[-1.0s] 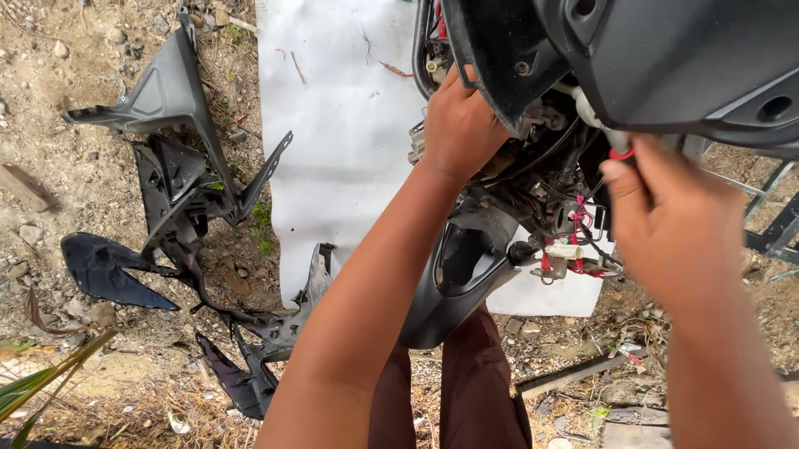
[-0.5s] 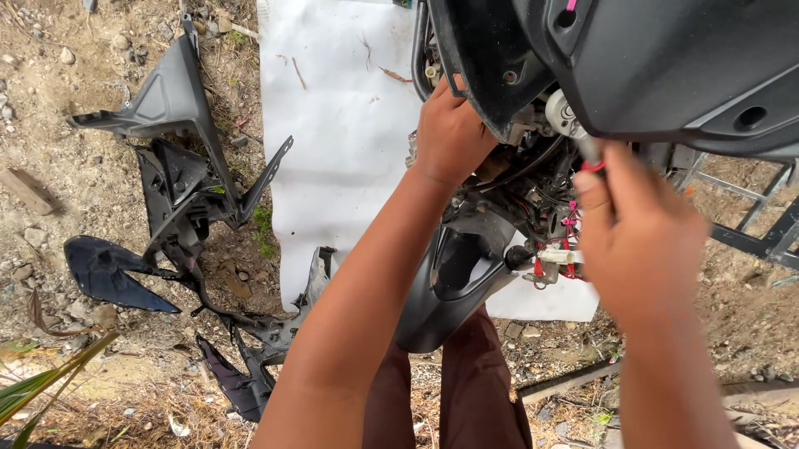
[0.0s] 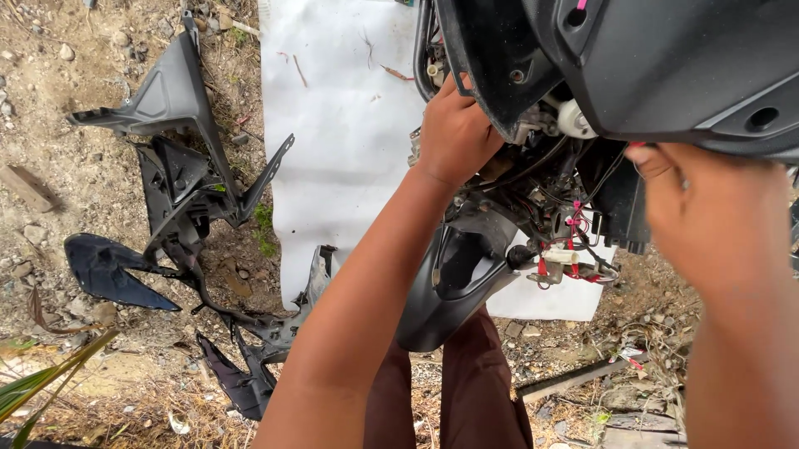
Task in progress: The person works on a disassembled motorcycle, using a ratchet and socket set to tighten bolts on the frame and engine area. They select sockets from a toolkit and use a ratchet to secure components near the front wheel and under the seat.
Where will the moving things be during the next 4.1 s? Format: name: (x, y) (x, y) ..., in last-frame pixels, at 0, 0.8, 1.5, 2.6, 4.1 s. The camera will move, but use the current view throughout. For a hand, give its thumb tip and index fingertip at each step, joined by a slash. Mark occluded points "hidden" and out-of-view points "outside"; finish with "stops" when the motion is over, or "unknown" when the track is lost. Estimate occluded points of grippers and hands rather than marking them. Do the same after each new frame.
ratchet wrench with red and black handle: (632, 145) (640, 135) (634, 131) (593, 150) (618, 143)
left hand: (505, 108)/(510, 101) (505, 103)/(512, 92) (496, 97)/(525, 78) (496, 101)/(499, 91) (503, 109)/(501, 101)
right hand: (633, 146)/(640, 119) (643, 139)/(652, 118) (626, 136)/(634, 111) (576, 162)/(592, 133) (620, 143)/(630, 122)

